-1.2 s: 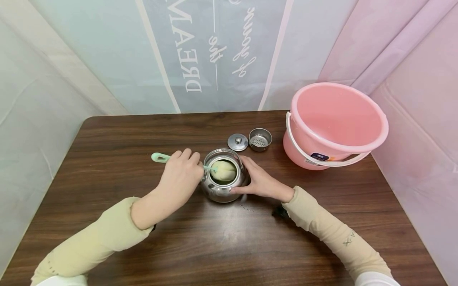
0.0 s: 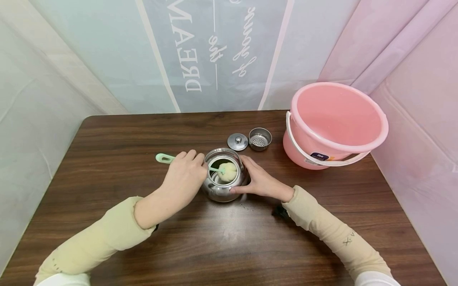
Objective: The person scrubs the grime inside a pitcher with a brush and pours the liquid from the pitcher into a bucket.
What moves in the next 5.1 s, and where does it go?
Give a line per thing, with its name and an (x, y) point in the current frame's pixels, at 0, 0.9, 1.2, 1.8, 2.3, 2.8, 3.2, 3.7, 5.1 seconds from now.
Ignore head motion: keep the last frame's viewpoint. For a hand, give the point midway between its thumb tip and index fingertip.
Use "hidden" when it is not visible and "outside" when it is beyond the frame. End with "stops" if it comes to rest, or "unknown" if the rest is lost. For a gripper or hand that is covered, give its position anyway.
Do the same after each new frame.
green-handled sponge brush: (212, 169) (205, 173) (202, 172) (203, 170) (205, 173) (210, 174) (213, 170) (210, 166) (208, 167)
left hand: (200, 167) (193, 171) (191, 171) (191, 169) (195, 172) (200, 171) (201, 169) (200, 166) (195, 167)

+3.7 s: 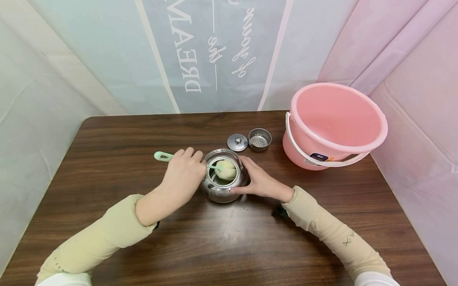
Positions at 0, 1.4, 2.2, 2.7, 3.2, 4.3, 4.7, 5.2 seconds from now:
green-handled sponge brush: (210, 167) (207, 167) (213, 167) (212, 171) (208, 176) (205, 176) (209, 177) (212, 171)
left hand: (199, 167) (194, 168) (200, 167) (199, 172) (198, 175) (194, 176) (197, 175) (199, 172)

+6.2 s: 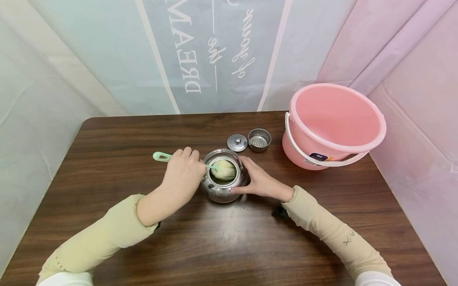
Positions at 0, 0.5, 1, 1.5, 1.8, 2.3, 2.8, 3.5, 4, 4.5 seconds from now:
green-handled sponge brush: (208, 166) (207, 169) (209, 166) (212, 168) (213, 170) (212, 174) (208, 177) (204, 172) (206, 175) (210, 177)
left hand: (196, 167) (195, 169) (196, 167) (199, 168) (200, 171) (200, 174) (196, 176) (190, 174) (192, 175) (196, 176)

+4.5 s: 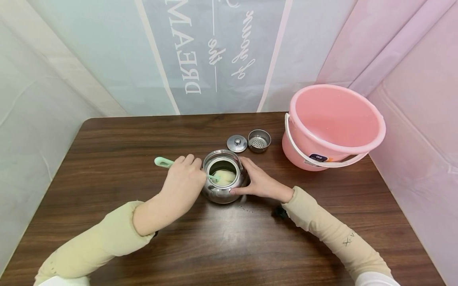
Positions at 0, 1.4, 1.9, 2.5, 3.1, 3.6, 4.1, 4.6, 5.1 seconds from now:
green-handled sponge brush: (210, 177) (202, 167) (197, 167) (198, 167) (203, 168) (205, 170) stops
left hand: (195, 176) (190, 167) (187, 167) (189, 167) (196, 167) (196, 170) (192, 173) (191, 171) (195, 170)

